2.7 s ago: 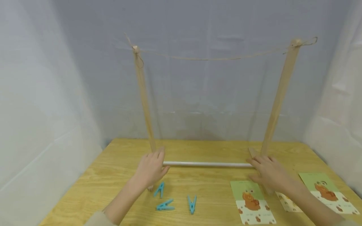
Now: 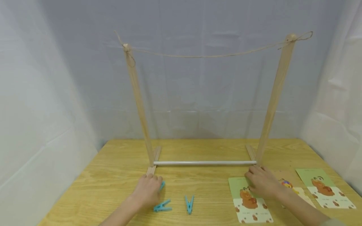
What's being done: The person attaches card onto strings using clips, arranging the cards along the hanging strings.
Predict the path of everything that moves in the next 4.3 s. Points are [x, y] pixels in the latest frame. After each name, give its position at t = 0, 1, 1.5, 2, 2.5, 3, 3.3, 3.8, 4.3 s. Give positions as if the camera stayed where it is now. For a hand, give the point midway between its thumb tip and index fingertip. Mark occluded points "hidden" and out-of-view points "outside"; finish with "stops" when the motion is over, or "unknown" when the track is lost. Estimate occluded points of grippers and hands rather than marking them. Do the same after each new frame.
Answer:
green bear card: [249, 200] [248, 192] [249, 192] [249, 191] [249, 192] [248, 189] [245, 184] [237, 163] [229, 161]
blue clothespin: [162, 185] [166, 176] [168, 173] [168, 170] [167, 165] [165, 164] [165, 162] [166, 159] [166, 154]
left hand: [154, 185] [158, 172] [158, 172] [159, 171] [158, 166] [157, 164] [157, 163] [157, 159] [159, 155]
right hand: [240, 180] [241, 172] [240, 169] [239, 170] [237, 167] [243, 162] [242, 159] [242, 154] [234, 150]

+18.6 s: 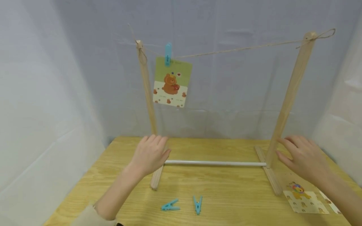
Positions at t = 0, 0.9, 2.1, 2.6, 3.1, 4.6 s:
blue clothespin: [170, 207] [170, 207] [170, 207] [178, 204] hidden [195, 191]
left hand: [165, 145] [169, 165] [175, 195] [175, 196] [178, 190] [185, 181]
right hand: [269, 145] [279, 159] [280, 167] [287, 169] [288, 170] [284, 175]

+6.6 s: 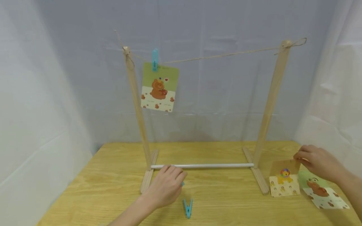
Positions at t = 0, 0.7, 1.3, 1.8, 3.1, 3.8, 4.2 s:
blue clothespin: [183, 184] [182, 180] [183, 173] [187, 163] [191, 131] [195, 121] [195, 114]
yellow cartoon card: [285, 177] [275, 167] [261, 159] [254, 158] [242, 150] [240, 144] [237, 137]
left hand: [178, 176] [178, 173] [176, 169] [180, 159] [184, 130] [187, 120] [187, 113]
right hand: [287, 160] [281, 153] [268, 149] [262, 148] [251, 139] [249, 136] [247, 128]

